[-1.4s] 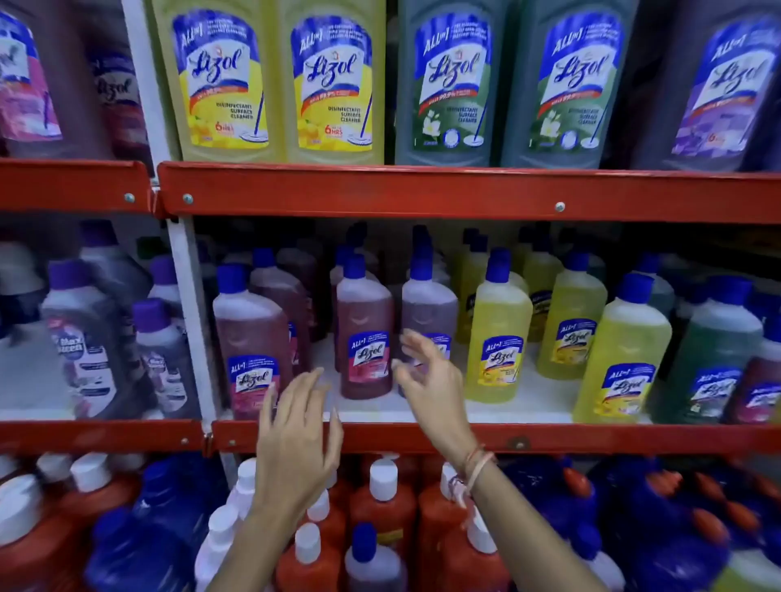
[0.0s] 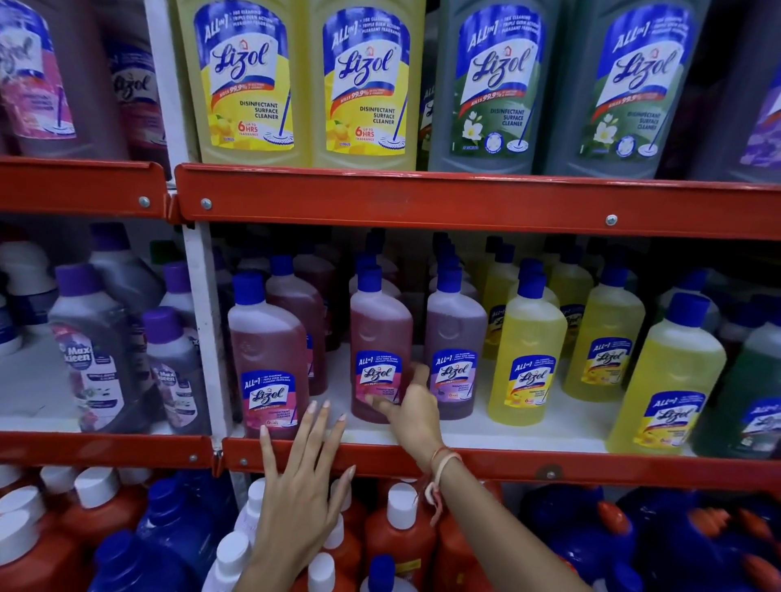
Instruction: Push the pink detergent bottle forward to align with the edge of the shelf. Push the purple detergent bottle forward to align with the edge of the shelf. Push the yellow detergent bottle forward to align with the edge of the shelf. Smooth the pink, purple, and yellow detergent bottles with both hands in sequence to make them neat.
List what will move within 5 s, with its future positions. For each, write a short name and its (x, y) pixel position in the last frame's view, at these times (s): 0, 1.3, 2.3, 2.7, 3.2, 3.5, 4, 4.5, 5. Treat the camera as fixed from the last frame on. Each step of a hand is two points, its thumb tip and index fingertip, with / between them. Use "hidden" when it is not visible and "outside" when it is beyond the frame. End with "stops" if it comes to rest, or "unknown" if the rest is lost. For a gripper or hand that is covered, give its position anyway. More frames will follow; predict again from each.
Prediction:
pink Lizol detergent bottle: (379, 348) (374, 366) stops
purple Lizol detergent bottle: (454, 347) (453, 344) (459, 368) stops
yellow Lizol detergent bottle: (530, 353) (530, 353) (530, 353) (530, 353) (533, 363) (540, 373) (552, 369) (549, 374) (549, 374)
left hand: (349, 466)/(338, 419) (349, 472)/(335, 419) (350, 472)/(335, 419) (351, 471)/(334, 419) (352, 470)/(335, 419) (352, 469)/(335, 419) (346, 440)/(324, 399) (325, 392)/(343, 367) (313, 401)/(336, 373)
right hand: (366, 397)/(403, 373) (438, 388)/(474, 358) (448, 416)/(460, 390) (526, 378)/(561, 358) (524, 385)/(527, 373) (533, 405)/(536, 394) (543, 397)/(540, 396) (402, 390)/(394, 381) (397, 385)/(375, 380)

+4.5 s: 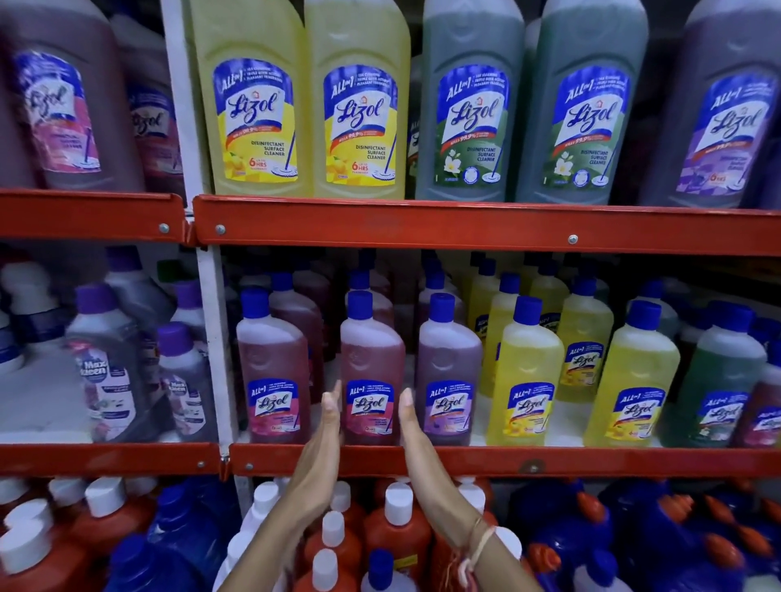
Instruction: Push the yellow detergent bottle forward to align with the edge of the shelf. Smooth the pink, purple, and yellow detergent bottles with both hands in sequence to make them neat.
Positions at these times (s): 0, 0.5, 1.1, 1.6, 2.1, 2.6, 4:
purple Lizol detergent bottle: (448, 375) (448, 375) (448, 375) (450, 372) (460, 374) stops
yellow Lizol detergent bottle: (527, 377) (527, 377) (527, 377) (527, 377) (527, 377) (527, 377) (543, 375)
left hand: (328, 396)/(342, 374) (318, 403)/(337, 379) (308, 405)/(344, 393) (422, 406)/(421, 386) (426, 399)/(431, 386) (424, 399)/(430, 385) (519, 390)/(518, 382)
right hand: (397, 391)/(388, 386) (392, 387)/(372, 385) (461, 397)/(430, 404) (477, 391)/(453, 390) (498, 398)/(472, 386) (500, 395)/(473, 399) (599, 394)/(565, 382)

